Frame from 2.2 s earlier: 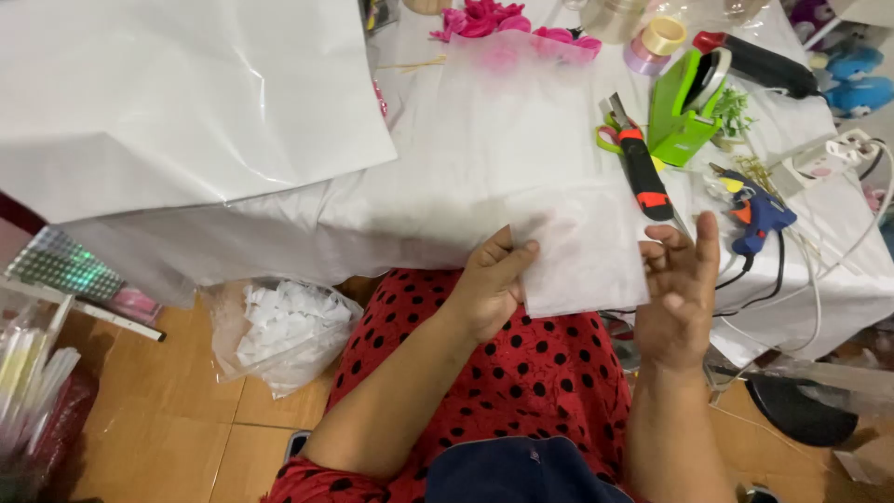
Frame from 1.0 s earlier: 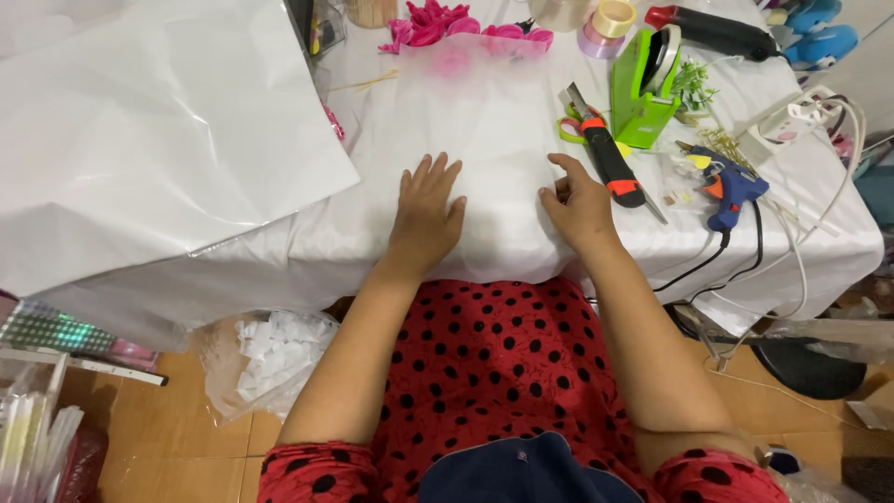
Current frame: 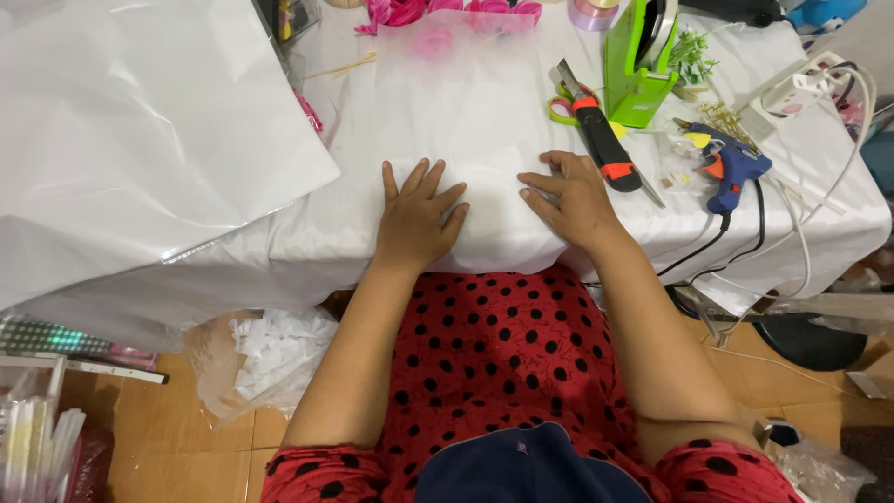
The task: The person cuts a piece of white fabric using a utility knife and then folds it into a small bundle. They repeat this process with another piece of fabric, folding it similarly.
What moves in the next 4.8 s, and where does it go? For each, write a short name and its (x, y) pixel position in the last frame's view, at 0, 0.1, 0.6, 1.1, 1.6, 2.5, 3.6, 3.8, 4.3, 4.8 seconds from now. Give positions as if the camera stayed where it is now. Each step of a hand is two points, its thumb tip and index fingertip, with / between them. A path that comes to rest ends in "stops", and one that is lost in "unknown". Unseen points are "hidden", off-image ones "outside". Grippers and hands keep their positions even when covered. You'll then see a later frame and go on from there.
translucent white fabric piece: (482, 212) (481, 211) (497, 208) (505, 204) (498, 197) (492, 203) stops
black and orange utility knife: (599, 134) (599, 134) (599, 134) (599, 134) (594, 133) (604, 289) (571, 258) (580, 262) (577, 247) (565, 234)
left hand: (467, 204)/(464, 186) (466, 205)/(463, 186) (511, 188)/(496, 154) (513, 194)/(498, 159) (511, 190)/(496, 157) (509, 191)/(497, 158) (535, 203)/(512, 163) unknown
right hand: (526, 193)/(522, 178) (526, 194)/(522, 179) (526, 193)/(521, 182) (489, 227)/(514, 166) (586, 159)/(603, 126) (602, 333)/(608, 282) (566, 298)/(575, 256) (582, 298)/(585, 262) (579, 283)/(582, 251) (567, 269)/(568, 238)

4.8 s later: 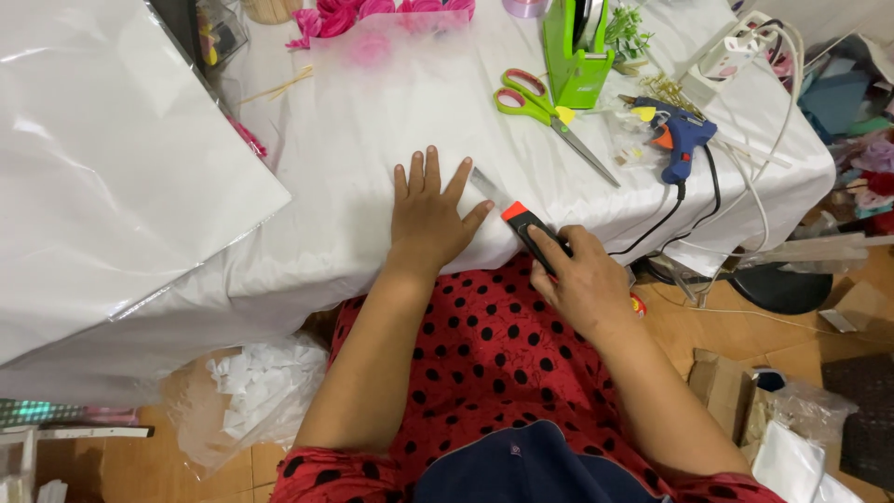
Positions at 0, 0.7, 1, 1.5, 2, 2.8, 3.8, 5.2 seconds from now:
translucent white fabric piece: (458, 207) (458, 203) (458, 203) (456, 204) (453, 201) hidden (454, 201) (479, 216)
black and orange utility knife: (528, 228) (527, 213) (541, 216) (528, 203) (519, 195) (518, 182) (548, 133) (538, 118)
right hand: (536, 262)/(532, 231) (538, 246)/(534, 219) (553, 250)/(548, 221) (539, 237)/(535, 208) (530, 230)/(527, 197) (527, 217)/(525, 185) (558, 168)/(558, 136) (507, 194)/(545, 136)

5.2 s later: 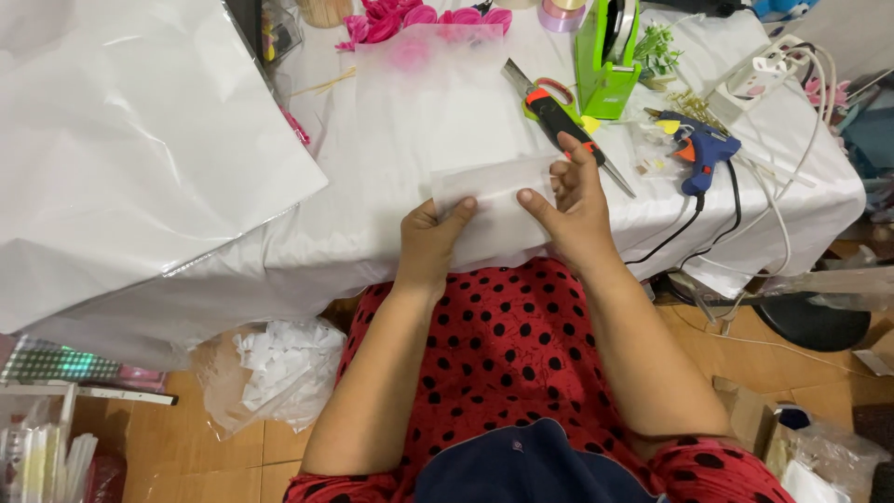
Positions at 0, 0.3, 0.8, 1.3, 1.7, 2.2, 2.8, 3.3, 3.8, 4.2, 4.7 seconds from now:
translucent white fabric piece: (496, 212) (499, 192) (556, 212) (548, 234) (530, 232) (503, 246) (518, 276) (541, 246) (543, 239) (524, 236) (510, 228)
left hand: (476, 198)/(474, 196) (449, 167)/(463, 177) (459, 144)/(425, 107) (511, 256)/(503, 193) (489, 223)/(501, 208) (467, 219)/(486, 214) (502, 280)/(498, 196) (513, 260)/(509, 250) (470, 239)/(494, 207) (541, 277)/(514, 238) (507, 251)/(497, 240)
right hand: (523, 193)/(564, 142) (550, 170)/(586, 127) (582, 192)/(617, 161) (568, 206)/(583, 185) (558, 221)/(563, 225) (521, 260)/(514, 252) (530, 285)/(530, 240) (562, 239)/(566, 234) (557, 241)/(554, 238) (533, 242)/(530, 246) (531, 246)/(531, 244)

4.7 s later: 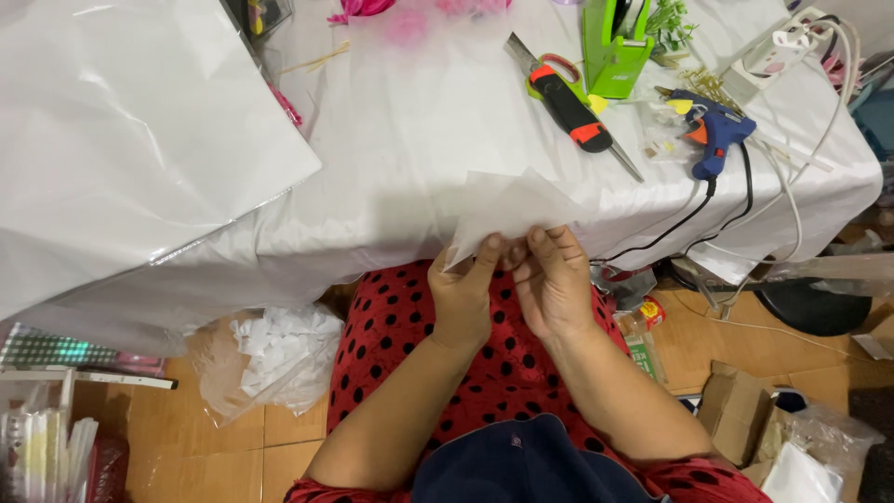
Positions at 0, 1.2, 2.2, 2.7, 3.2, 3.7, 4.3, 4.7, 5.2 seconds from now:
translucent white fabric piece: (511, 212) (516, 225) (515, 239) (507, 249) (512, 261) (514, 276) (531, 246) (528, 263) (522, 297)
left hand: (507, 237)/(497, 226) (522, 252)/(517, 235) (512, 248)/(505, 248) (509, 257)/(499, 245) (513, 269)/(500, 261) (516, 280)/(509, 274) (517, 264)/(514, 255) (526, 277)/(517, 270) (514, 296)/(514, 303)
right hand: (533, 232)/(533, 229) (536, 237)/(534, 241) (517, 249)/(525, 243) (518, 264)/(525, 268) (516, 265)/(521, 271) (506, 283)/(522, 279) (517, 263)/(536, 273) (517, 270)/(539, 277) (523, 299)/(533, 216)

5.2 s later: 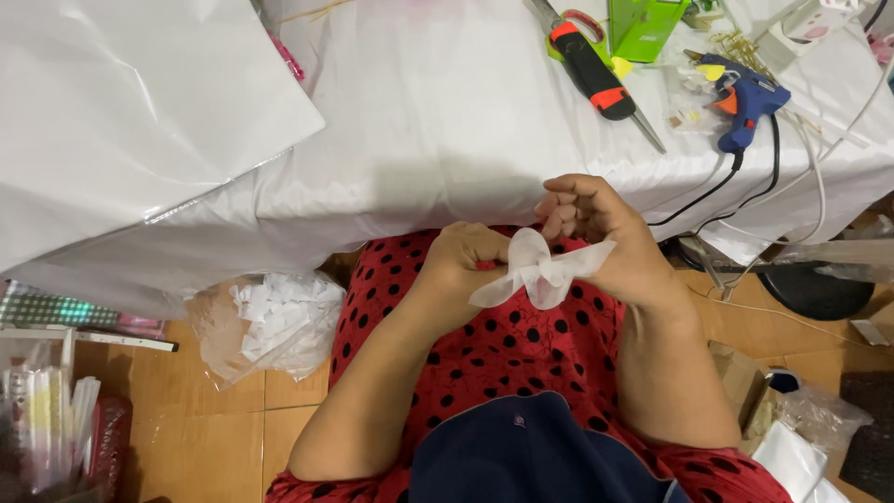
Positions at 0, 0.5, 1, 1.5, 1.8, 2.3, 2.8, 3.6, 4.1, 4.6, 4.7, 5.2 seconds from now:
translucent white fabric piece: (538, 270) (540, 280) (478, 220) (478, 221) (511, 225) (506, 219) (494, 216) (510, 214) (513, 221) (497, 227) (494, 226) (479, 214)
left hand: (529, 268)/(529, 275) (528, 280)/(521, 290) (512, 225)/(507, 219) (514, 227)/(505, 222) (519, 238)/(514, 218) (524, 226)/(517, 208) (514, 217)/(504, 210) (531, 222)/(525, 209) (538, 243)/(535, 230) (521, 237)/(519, 212) (524, 226)/(522, 197) (521, 218)/(517, 201)
right hand: (536, 272)/(551, 185) (539, 273)/(546, 166) (522, 241)/(541, 221) (525, 227)/(516, 222) (535, 226)/(536, 228) (526, 232)/(528, 237) (519, 236)/(512, 237) (534, 225)/(534, 220) (532, 225)/(536, 227) (523, 228)/(530, 229) (523, 230)/(528, 230) (513, 230)/(527, 213)

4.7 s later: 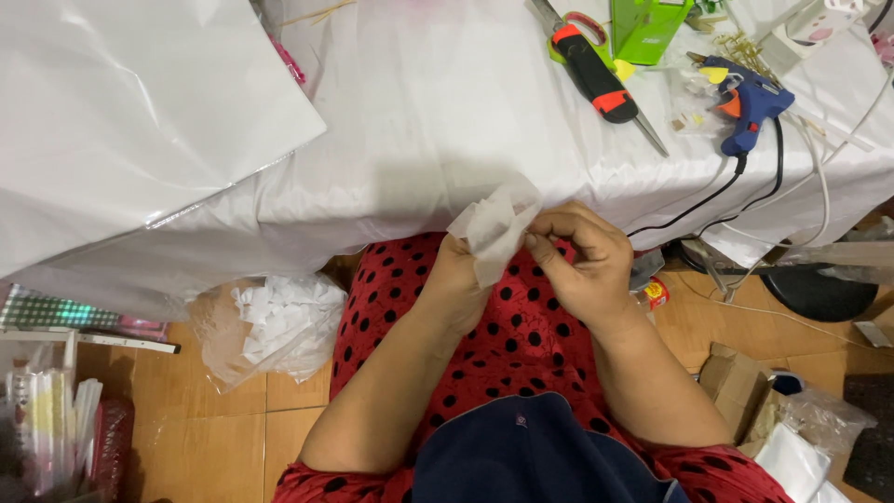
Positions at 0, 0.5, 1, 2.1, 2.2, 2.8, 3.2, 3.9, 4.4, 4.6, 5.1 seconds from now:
translucent white fabric piece: (496, 228) (481, 216) (485, 214) (442, 211) (440, 209) (442, 217) (430, 215) (425, 203) (442, 226) (451, 229) (457, 227)
left hand: (526, 228)/(524, 198) (523, 219)/(519, 202) (518, 211)/(518, 197) (454, 196)/(454, 180) (452, 198)/(455, 181) (463, 204)/(462, 191) (464, 202)/(456, 196) (460, 188)/(472, 191) (481, 214)/(488, 212) (485, 223)/(495, 217) (492, 234)/(499, 229)
right hand: (524, 231)/(530, 232) (515, 231)/(528, 215) (524, 217)/(528, 213) outside/(693, 13) outside (681, 5)/(670, 36) (660, 21)/(662, 30) (474, 246)/(481, 242) (490, 235)/(495, 241) (499, 234)/(506, 242) (518, 230)/(532, 212)

